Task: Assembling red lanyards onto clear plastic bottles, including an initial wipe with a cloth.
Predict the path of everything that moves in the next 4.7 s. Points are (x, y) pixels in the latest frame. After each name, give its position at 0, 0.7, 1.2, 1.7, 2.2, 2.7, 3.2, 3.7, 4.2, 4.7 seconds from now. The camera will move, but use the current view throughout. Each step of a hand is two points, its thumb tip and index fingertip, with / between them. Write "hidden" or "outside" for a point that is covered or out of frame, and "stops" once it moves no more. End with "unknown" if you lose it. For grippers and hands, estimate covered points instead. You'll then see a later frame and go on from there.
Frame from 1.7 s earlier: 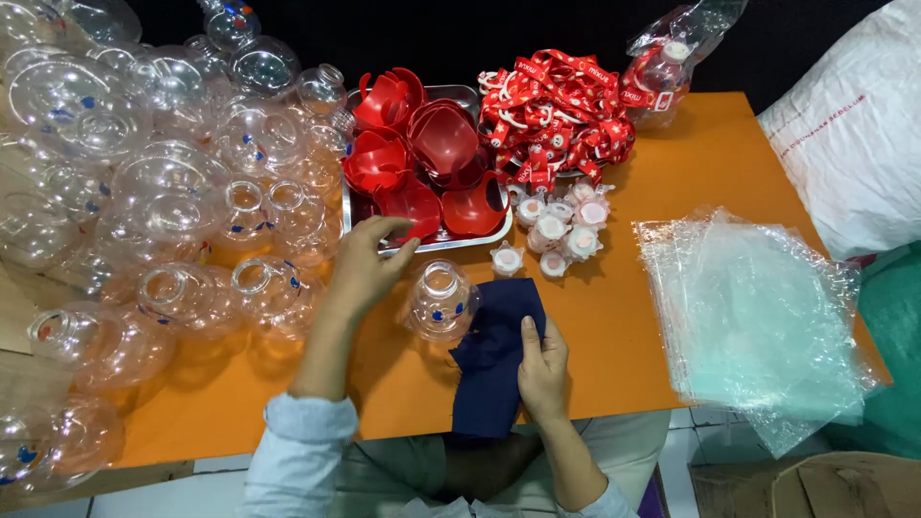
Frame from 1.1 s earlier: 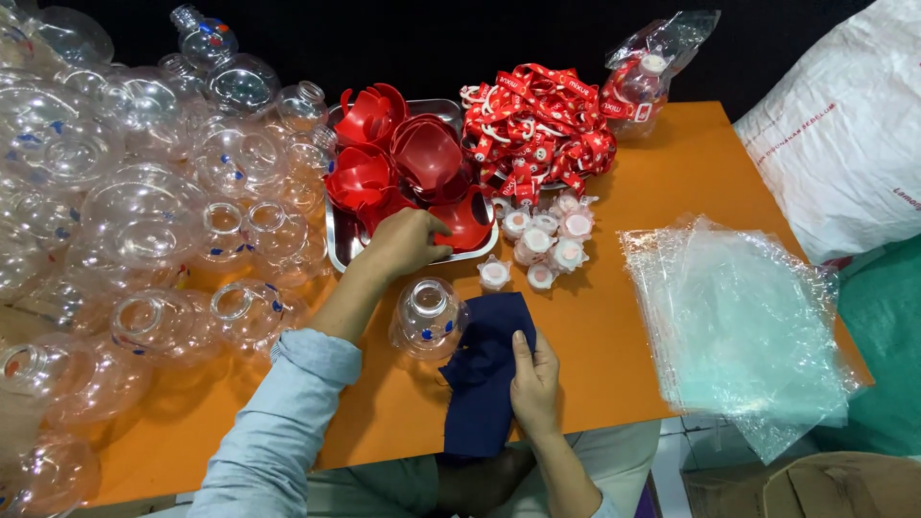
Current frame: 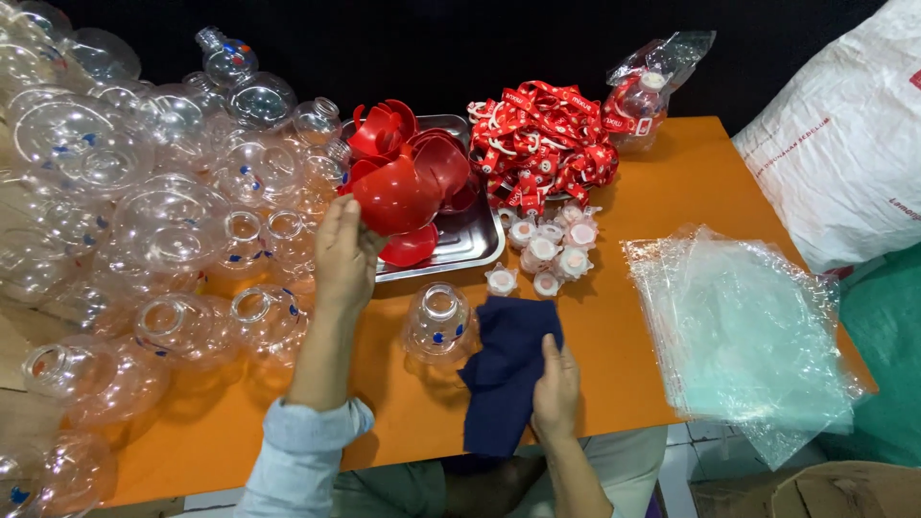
navy blue cloth: (505, 368) (464, 266) (468, 279) (494, 381) (550, 338) (504, 345) (493, 338) (480, 330) (550, 324) (515, 353)
red plastic bottle holder shell: (396, 197) (483, 343) (487, 332) (490, 322) (523, 333) (501, 371) (487, 357) (467, 371) (487, 372) (514, 424)
left hand: (355, 205)/(365, 197) (476, 337)/(478, 292) (444, 323)/(451, 282) (432, 300)/(465, 292) (499, 317)/(506, 283) (491, 322)/(516, 303) (470, 313)/(513, 310) (465, 310)/(487, 322) (468, 341)/(497, 308) (500, 345)/(515, 324)
right hand: (552, 337)/(540, 320) (521, 331)/(482, 272) (496, 363)/(473, 304) (530, 297)/(510, 277) (558, 356)/(553, 345) (506, 373)/(493, 360) (493, 374)/(489, 365) (486, 345)/(478, 349) (538, 330)/(531, 319) (517, 374)/(508, 348)

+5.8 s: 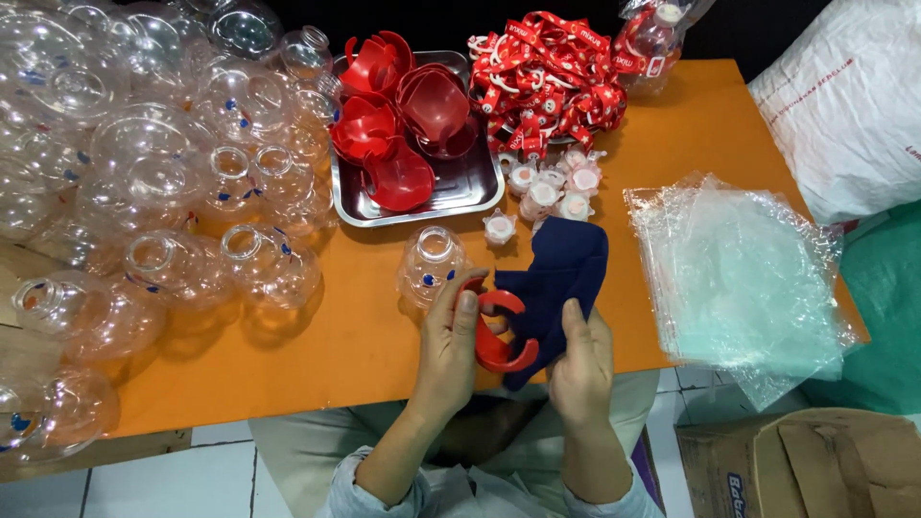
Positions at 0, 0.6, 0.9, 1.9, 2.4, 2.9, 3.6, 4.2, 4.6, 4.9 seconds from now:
navy blue cloth: (555, 285) (497, 328) (512, 309) (464, 324) (436, 341) (415, 335) (488, 307) (513, 280) (427, 294) (462, 301)
red plastic bottle holder shell: (499, 332) (457, 332) (497, 353) (452, 362) (442, 347) (433, 333) (447, 318) (437, 314) (404, 313) (454, 333)
left hand: (462, 292)/(483, 269) (451, 329)/(459, 289) (457, 323)/(463, 287) (429, 313)/(473, 302) (422, 300)/(475, 309) (395, 296)/(454, 283) (444, 343)/(466, 315) (436, 340)/(463, 335) (443, 354)/(460, 357) (441, 355)/(476, 350)
right hand: (578, 298)/(546, 272) (519, 357)/(510, 331) (539, 321)/(505, 304) (463, 351)/(457, 349) (441, 361)/(429, 344) (427, 369)/(421, 370) (502, 298)/(486, 303) (564, 271)/(541, 253) (459, 351)/(427, 310) (479, 316)/(466, 301)

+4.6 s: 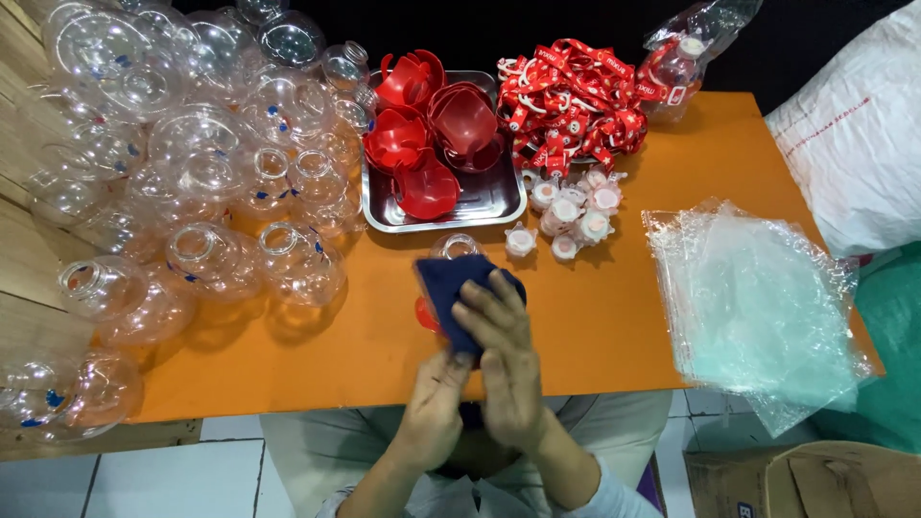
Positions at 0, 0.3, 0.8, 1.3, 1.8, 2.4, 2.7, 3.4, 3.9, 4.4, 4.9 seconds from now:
navy blue cloth: (460, 295) (490, 304) (491, 330) (473, 342) (495, 332) (442, 312) (444, 297) (446, 308) (473, 420) (454, 328) (475, 322)
red plastic bottle holder shell: (430, 315) (481, 335) (480, 331) (438, 319) (423, 343) (411, 365) (421, 358) (422, 339) (435, 343) (422, 312) (439, 323)
left hand: (466, 357)/(483, 361) (470, 355)/(501, 353) (469, 353)/(432, 290) (402, 333)/(446, 293) (373, 330)/(425, 304) (375, 337)/(429, 300) (381, 342)/(442, 314) (396, 318)/(429, 302) (397, 312)/(434, 313) (412, 322)/(454, 314) (448, 353)/(457, 390)
right hand: (489, 351)/(459, 310) (507, 320)/(494, 306) (479, 357)/(478, 378) (431, 425)/(418, 374) (519, 313)/(512, 285) (456, 340)/(485, 302) (444, 363)/(445, 325) (406, 399)/(405, 341) (461, 379)/(458, 371) (446, 349)/(445, 339) (460, 337)/(478, 292)

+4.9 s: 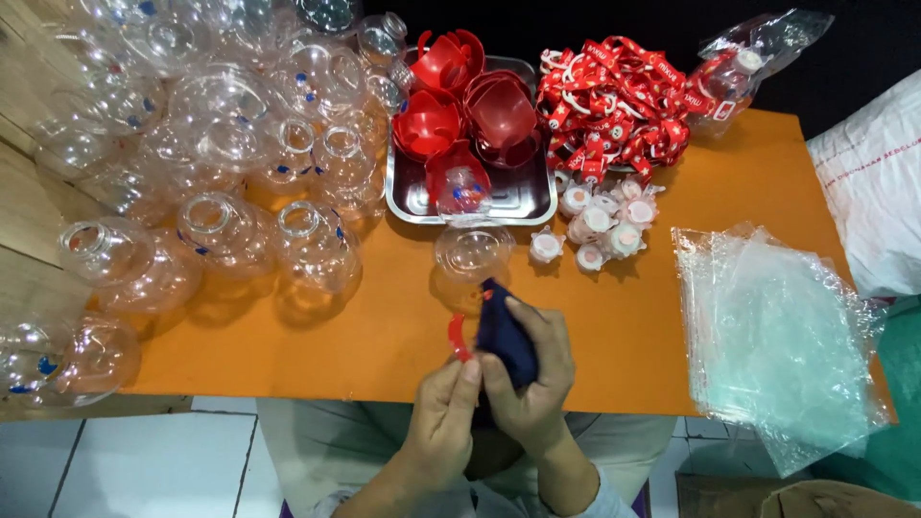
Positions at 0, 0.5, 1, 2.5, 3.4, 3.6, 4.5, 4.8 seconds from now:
navy blue cloth: (505, 338) (537, 324) (569, 327) (557, 335) (530, 349) (542, 357) (509, 331) (512, 322)
red plastic bottle holder shell: (465, 334) (510, 349) (534, 342) (526, 340) (517, 371) (500, 351) (456, 333) (494, 375)
clear plastic bottle with blue eyes: (469, 230) (469, 230) (438, 234) (479, 266) stops
left hand: (471, 367)/(476, 405) (490, 343)/(491, 369) (475, 261)/(415, 232) (540, 381)/(488, 306) (499, 358)/(491, 305) (502, 356)/(484, 306) (481, 374)/(508, 358) (510, 400)/(533, 410)
right hand: (488, 353)/(510, 305) (566, 308)/(541, 321) (604, 313)/(576, 328) (583, 341)/(584, 329) (547, 331)/(540, 320) (572, 355)/(560, 319) (513, 431)/(484, 362) (545, 389)/(519, 329)

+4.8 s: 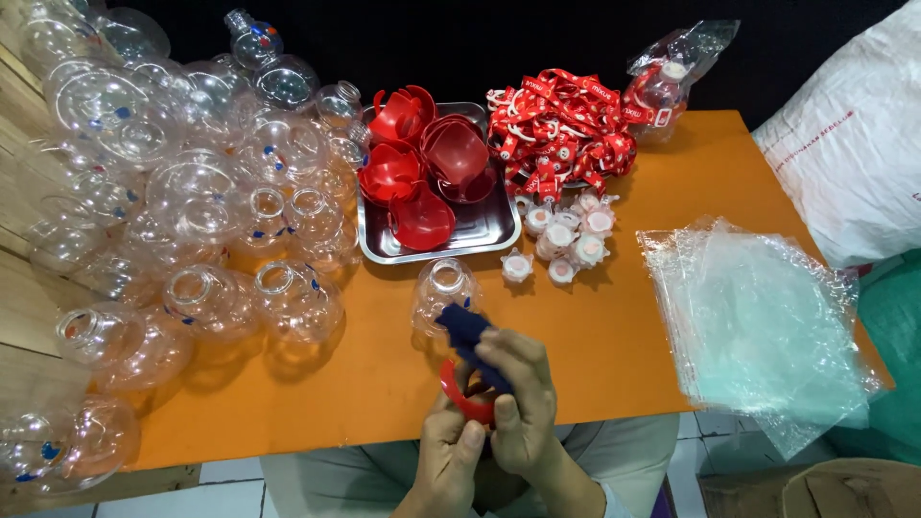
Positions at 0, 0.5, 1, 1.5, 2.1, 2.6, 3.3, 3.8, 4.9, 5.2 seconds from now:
navy blue cloth: (472, 342) (495, 377) (469, 445) (465, 419) (515, 388) (468, 343) (472, 342) (453, 398) (461, 365) (441, 366)
red plastic bottle holder shell: (463, 396) (474, 393) (470, 428) (482, 430) (473, 383) (444, 359) (463, 383) (450, 403) (471, 385) (442, 366)
left hand: (480, 417)/(510, 425) (468, 386)/(452, 354) (444, 370)/(494, 374) (458, 378)/(487, 386) (434, 371)/(461, 370) (464, 384)/(460, 425) (462, 384)/(478, 399) (406, 377)/(442, 351) (450, 378)/(461, 344) (405, 361)/(431, 320)
right hand: (507, 401)/(482, 349) (533, 382)/(504, 363) (466, 439)/(445, 422) (462, 392)/(456, 373) (487, 389)/(492, 377) (479, 389)/(477, 337) (504, 356)/(498, 322) (462, 413)/(444, 404) (456, 389)/(456, 362) (440, 412)/(441, 366)

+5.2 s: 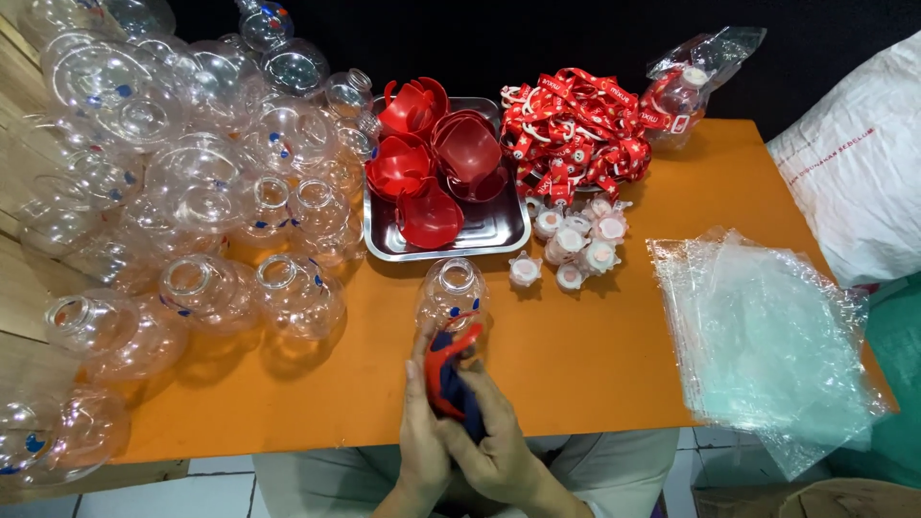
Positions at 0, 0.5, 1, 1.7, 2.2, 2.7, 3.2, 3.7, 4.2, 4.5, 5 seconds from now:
navy blue cloth: (458, 386) (485, 330) (471, 369) (532, 332) stops
red plastic bottle holder shell: (446, 371) (456, 348) (429, 356) (498, 351) (531, 349) (541, 331) (501, 342) (486, 365) (480, 370) (479, 374) (490, 372)
clear plastic bottle with blue eyes: (453, 296) (453, 296) (453, 296) (453, 296) (453, 296) (456, 314) (450, 351) (451, 355) (447, 357) (446, 361) (453, 374)
left hand: (407, 365)/(435, 323) (446, 380)/(451, 340) (452, 390)/(469, 385) (513, 394)/(519, 368) (490, 397)/(476, 371) (483, 350)/(450, 297) (445, 382)/(445, 292) (438, 383)/(465, 329) (453, 383)/(446, 330) (454, 380)/(449, 335) (470, 400)/(448, 333)
right hand: (443, 420)/(445, 372) (510, 343)/(492, 307) (514, 427)/(487, 387) (520, 383)/(542, 316) (538, 349)/(544, 307) (559, 325)/(550, 304) (516, 330)/(497, 299) (502, 347)/(473, 325) (476, 372)/(478, 329) (467, 375)/(476, 332) (468, 384)/(484, 363)

